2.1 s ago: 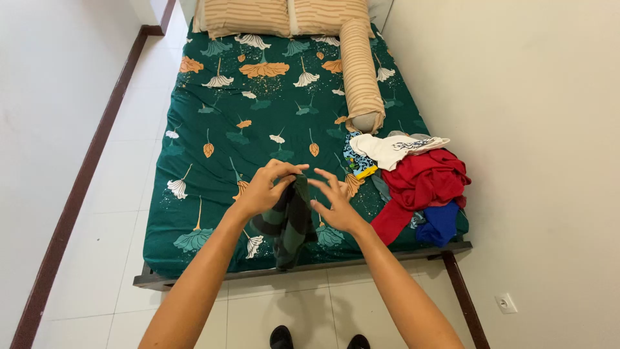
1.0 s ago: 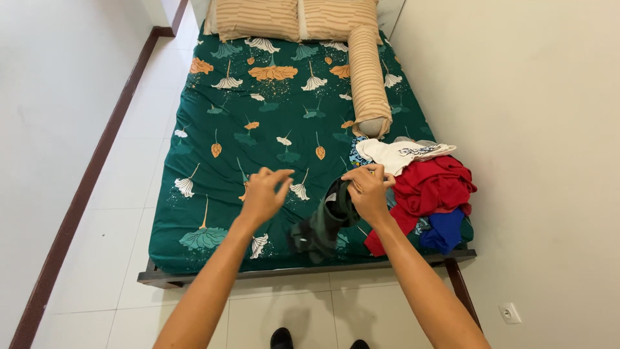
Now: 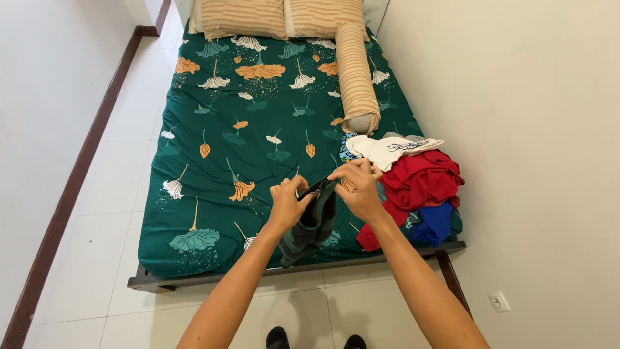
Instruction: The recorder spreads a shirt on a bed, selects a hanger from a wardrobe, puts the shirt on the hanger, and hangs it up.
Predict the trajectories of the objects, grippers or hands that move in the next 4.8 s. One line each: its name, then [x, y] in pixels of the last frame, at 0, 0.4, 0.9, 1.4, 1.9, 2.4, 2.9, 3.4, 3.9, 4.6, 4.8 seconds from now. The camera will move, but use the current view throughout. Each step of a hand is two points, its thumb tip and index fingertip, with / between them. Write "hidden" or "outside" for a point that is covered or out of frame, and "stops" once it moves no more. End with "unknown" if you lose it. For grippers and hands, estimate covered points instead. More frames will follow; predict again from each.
green and black striped T-shirt: [310, 223] [298, 223] [325, 211] [316, 214] [287, 216] [293, 211] [295, 223] [298, 235] [305, 224] [311, 225] [314, 222]
left hand: [315, 195]/[306, 191] [295, 198]/[289, 190] [332, 225]/[321, 207] [286, 196]/[284, 192] [270, 177]/[270, 172] [268, 177]/[272, 170] [301, 180]/[298, 177] [305, 178]/[300, 183] [300, 190]/[301, 183] [324, 195]/[315, 184] [315, 196]/[312, 188]
right hand: [336, 186]/[332, 179] [337, 185]/[334, 179] [343, 178]/[342, 172] [367, 178]/[367, 174] [344, 191]/[346, 182] [343, 174]/[341, 160] [324, 188]/[326, 179] [304, 193]/[306, 186] [318, 186]/[320, 179] [337, 187]/[335, 180] [341, 184]/[339, 177]

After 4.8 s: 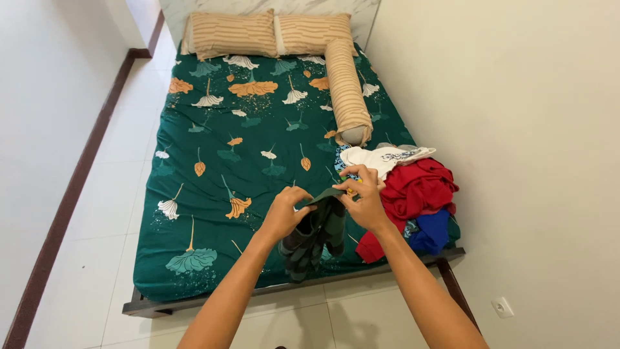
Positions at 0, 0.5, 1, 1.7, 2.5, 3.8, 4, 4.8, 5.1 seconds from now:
green and black striped T-shirt: [313, 236] [323, 231] [334, 222] [333, 218] [359, 232] [361, 240] [359, 239] [357, 242] [356, 243]
left hand: [313, 209]/[310, 201] [320, 209]/[322, 200] [307, 211]/[308, 190] [307, 192]/[300, 171] [323, 192]/[323, 184] [322, 215]/[311, 205] [319, 224]/[313, 208] [306, 218]/[299, 210] [302, 216]/[295, 209]
right hand: [338, 197]/[336, 190] [343, 196]/[343, 189] [367, 184]/[372, 179] [382, 182]/[385, 174] [400, 193]/[396, 189] [396, 192]/[395, 185] [392, 195]/[396, 189] [386, 197]/[391, 189] [388, 198]/[389, 190]

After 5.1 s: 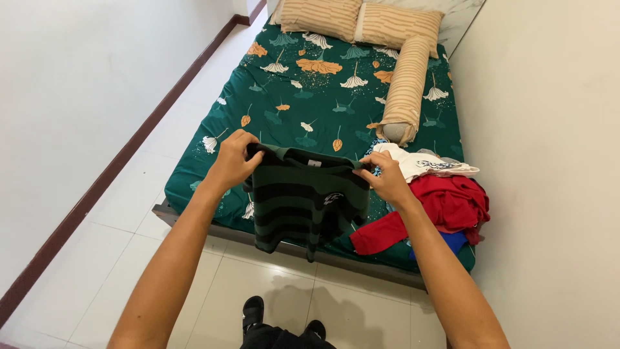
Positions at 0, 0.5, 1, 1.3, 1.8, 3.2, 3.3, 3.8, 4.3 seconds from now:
green and black striped T-shirt: [305, 199] [295, 200] [268, 199] [252, 207] [258, 207] [294, 144] [294, 142] [295, 146] [297, 154]
left hand: [261, 154]/[257, 146] [245, 158]/[243, 152] [210, 170]/[205, 156] [195, 168]/[193, 165] [199, 164]/[199, 154] [268, 105]/[266, 104] [269, 104]/[267, 103] [277, 113]/[275, 113] [281, 116]/[281, 113]
right hand: [356, 172]/[360, 165] [349, 172]/[349, 166] [322, 167]/[328, 164] [312, 173]/[315, 168] [319, 180]/[318, 176] [338, 112]/[335, 111] [336, 111]/[334, 110] [331, 125]/[332, 121] [332, 132]/[330, 125]

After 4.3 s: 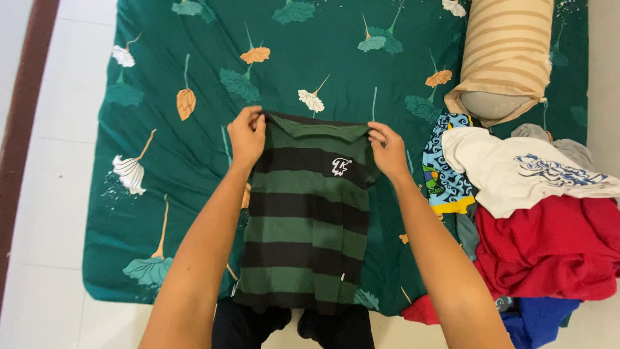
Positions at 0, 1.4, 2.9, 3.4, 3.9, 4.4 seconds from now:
green and black striped T-shirt: [307, 209] [315, 176] [309, 177] [301, 190] [297, 195] [311, 182]
left hand: [261, 117]/[259, 108] [319, 133]/[315, 110] [294, 134]/[293, 120] [240, 167]/[236, 162] [210, 153]/[201, 145] [301, 181]/[296, 160]
right hand: [374, 140]/[369, 123] [370, 121]/[378, 114] [328, 130]/[335, 109] [254, 171]/[246, 156] [257, 170]/[251, 148] [332, 168]/[338, 150]

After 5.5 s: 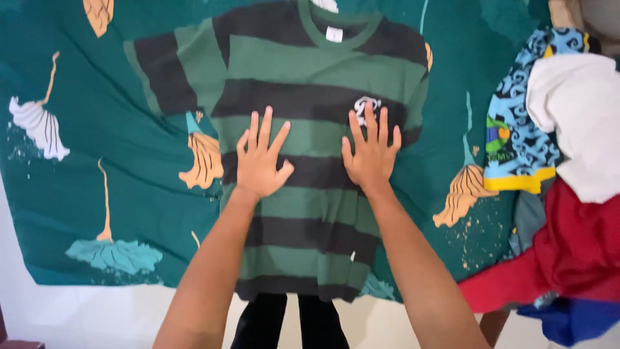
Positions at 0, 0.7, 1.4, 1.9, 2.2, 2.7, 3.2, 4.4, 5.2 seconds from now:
green and black striped T-shirt: [312, 145] [308, 141] [298, 144] [298, 144] [298, 144] [298, 144] [298, 144] [306, 165] [307, 184]
left hand: [288, 165]/[286, 123] [291, 230]/[290, 203] [270, 226]/[265, 201] [267, 226]/[263, 201] [268, 225]/[264, 201] [267, 226]/[262, 202] [267, 236]/[266, 212] [330, 304]/[325, 300] [330, 337]/[337, 330]
right hand: [346, 140]/[352, 112] [336, 220]/[341, 192] [349, 219]/[359, 192] [349, 218]/[358, 192] [350, 218]/[359, 193] [350, 219]/[360, 193] [347, 228]/[356, 204] [346, 306]/[350, 280] [339, 328]/[344, 311]

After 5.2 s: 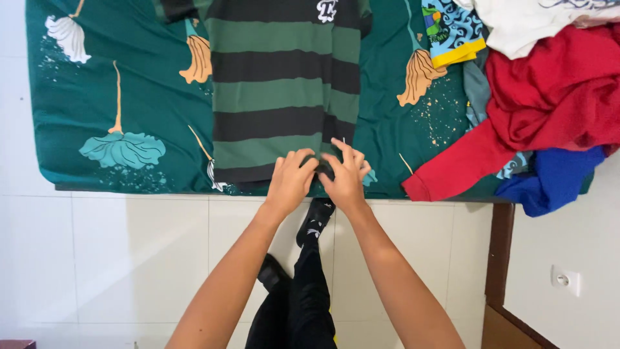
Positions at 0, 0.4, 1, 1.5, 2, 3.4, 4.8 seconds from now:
green and black striped T-shirt: [286, 72] [287, 77] [284, 66] [280, 73] [279, 83] [296, 65] [296, 60]
left hand: [312, 174]/[316, 163] [272, 164]/[272, 150] [260, 141]/[251, 109] [244, 138]/[246, 118] [236, 141]/[233, 125] [265, 115]/[246, 72] [246, 45]/[255, 11]
right hand: [321, 177]/[323, 157] [333, 164]/[337, 155] [311, 149]/[307, 111] [319, 138]/[308, 120] [322, 127]/[314, 113] [309, 112]/[333, 69] [336, 40]/[328, 18]

